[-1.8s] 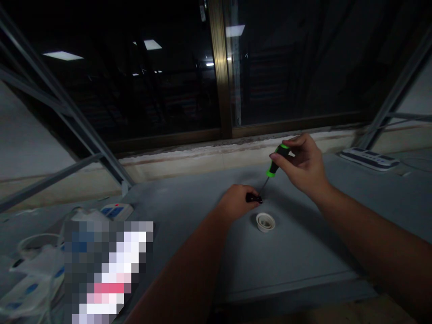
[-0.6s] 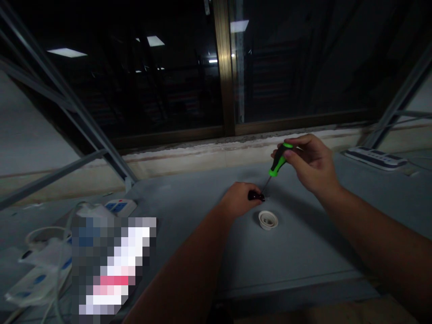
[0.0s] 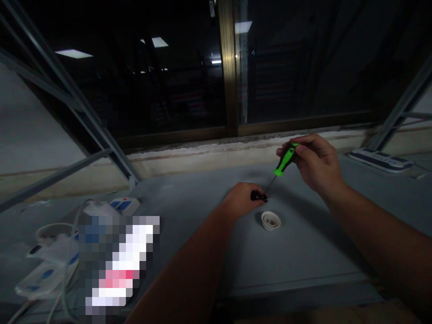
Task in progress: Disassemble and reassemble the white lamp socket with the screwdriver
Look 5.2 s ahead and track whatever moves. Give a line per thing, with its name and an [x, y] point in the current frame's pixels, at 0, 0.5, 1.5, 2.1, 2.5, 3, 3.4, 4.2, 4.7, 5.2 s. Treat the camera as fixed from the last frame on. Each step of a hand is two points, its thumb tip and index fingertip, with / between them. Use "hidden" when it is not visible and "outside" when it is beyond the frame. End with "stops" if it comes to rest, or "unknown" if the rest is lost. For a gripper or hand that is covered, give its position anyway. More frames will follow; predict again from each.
green and black screwdriver: [279, 170] [281, 171] [270, 170] stops
right hand: [293, 149]/[292, 144] [294, 154]/[298, 146] [273, 157]/[275, 146] unknown

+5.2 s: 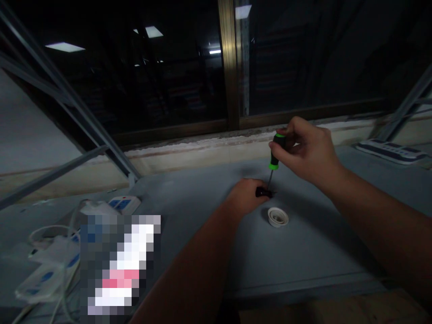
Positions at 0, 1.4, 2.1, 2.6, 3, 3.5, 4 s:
green and black screwdriver: [274, 164] hidden [272, 162] [289, 175] [279, 200] [284, 184] [288, 174]
black lamp socket base: [263, 192] [263, 192] [263, 192] [258, 188] [253, 188] [253, 189] [256, 187]
white lamp socket shell: [277, 217] [277, 217] [277, 217] [277, 217] [274, 212] [270, 186] [272, 180]
left hand: [269, 200]/[270, 192] [268, 200]/[270, 193] [269, 199]/[270, 193] [266, 195]/[268, 185] [258, 194]/[259, 188] [259, 199]/[263, 188] [265, 197]/[268, 183]

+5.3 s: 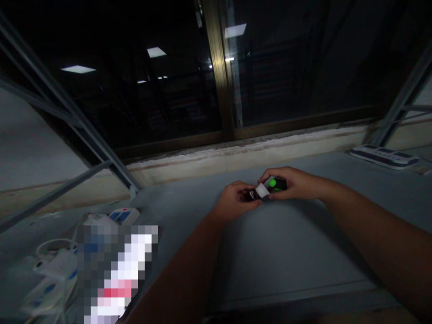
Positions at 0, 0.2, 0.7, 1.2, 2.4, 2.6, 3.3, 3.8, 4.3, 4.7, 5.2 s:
green and black screwdriver: [278, 184] [278, 183] [275, 186] [273, 192] [262, 165] [262, 165] [262, 166] [261, 166] [254, 167] [256, 173] [257, 171]
white lamp socket shell: [262, 191] [261, 190] [260, 192] [260, 196] stops
left hand: [261, 204]/[259, 190] [261, 204]/[259, 190] [263, 201]/[259, 188] [268, 205]/[265, 192] [272, 213]/[263, 201] stops
right hand: [270, 199]/[260, 187] [269, 200]/[260, 188] [265, 202]/[256, 189] [266, 206]/[256, 196] [260, 125]/[261, 146] [263, 125]/[261, 147] [264, 126]/[260, 147] [264, 130]/[260, 147] [259, 145]/[247, 145] [256, 168]/[256, 152] [248, 160]/[257, 155]

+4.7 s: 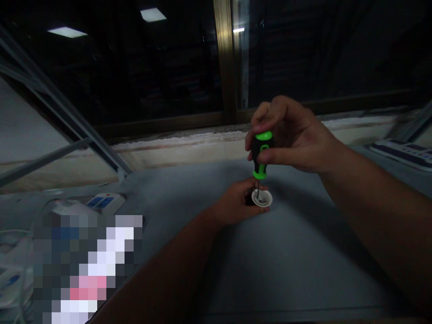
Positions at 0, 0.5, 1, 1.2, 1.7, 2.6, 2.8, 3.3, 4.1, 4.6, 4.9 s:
left hand: [272, 215]/[266, 195] [271, 214]/[264, 195] [269, 212]/[265, 197] [270, 214]/[265, 196] [270, 214]/[265, 197] [270, 217]/[266, 197] [271, 217]/[265, 196] [270, 217]/[261, 196] [270, 218]/[262, 197] [272, 217]/[266, 194] [270, 216]/[263, 186]
right hand: [262, 159]/[265, 137] [251, 147]/[265, 140] [257, 159]/[266, 156] [262, 161]/[263, 154] [253, 156]/[266, 151] [241, 146]/[253, 148] [246, 156]/[250, 157] [256, 160]/[263, 147] [252, 155]/[273, 133] [265, 157]/[276, 160] [257, 159]/[270, 152]

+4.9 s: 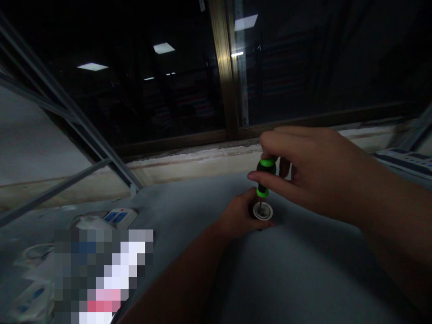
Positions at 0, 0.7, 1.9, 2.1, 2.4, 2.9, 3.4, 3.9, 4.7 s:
green and black screwdriver: [263, 185] [273, 174] [313, 183] [314, 183] [314, 187] [315, 188] [309, 190] [309, 199] [309, 204]
black lamp socket base: [252, 211] [258, 225] [271, 228] stops
white lamp socket shell: [263, 212] [262, 219] [284, 229] stops
left hand: [276, 229]/[268, 198] [270, 233]/[273, 220] [297, 254]/[295, 231] [295, 251]/[298, 225] [297, 250]/[299, 225] [297, 252]/[300, 225] [298, 253]/[297, 228] [298, 256]/[299, 230] [297, 257]/[299, 230]
right hand: [257, 177]/[269, 171] [283, 165]/[278, 143] [307, 167]/[335, 147] [303, 171]/[338, 140] [305, 174]/[343, 140] [303, 174]/[327, 140] [312, 186]/[354, 161] [327, 191]/[347, 167] [316, 193]/[339, 179]

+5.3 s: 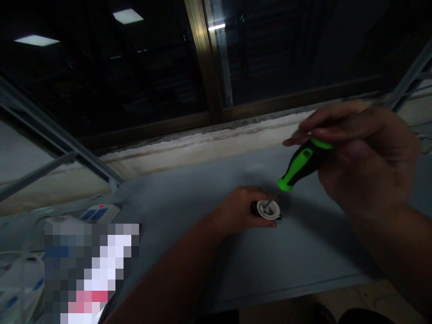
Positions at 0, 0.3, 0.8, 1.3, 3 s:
white lamp socket shell: [269, 210] [269, 209] [270, 209] [270, 209] [264, 198]
left hand: [281, 232]/[282, 207] [282, 232]/[283, 208] [281, 232]/[282, 210] [281, 233]/[282, 210] [272, 214]/[271, 198]
right hand: [322, 156]/[326, 141] [293, 166]/[322, 145] [294, 164]/[321, 142] [313, 160]/[322, 143] unknown

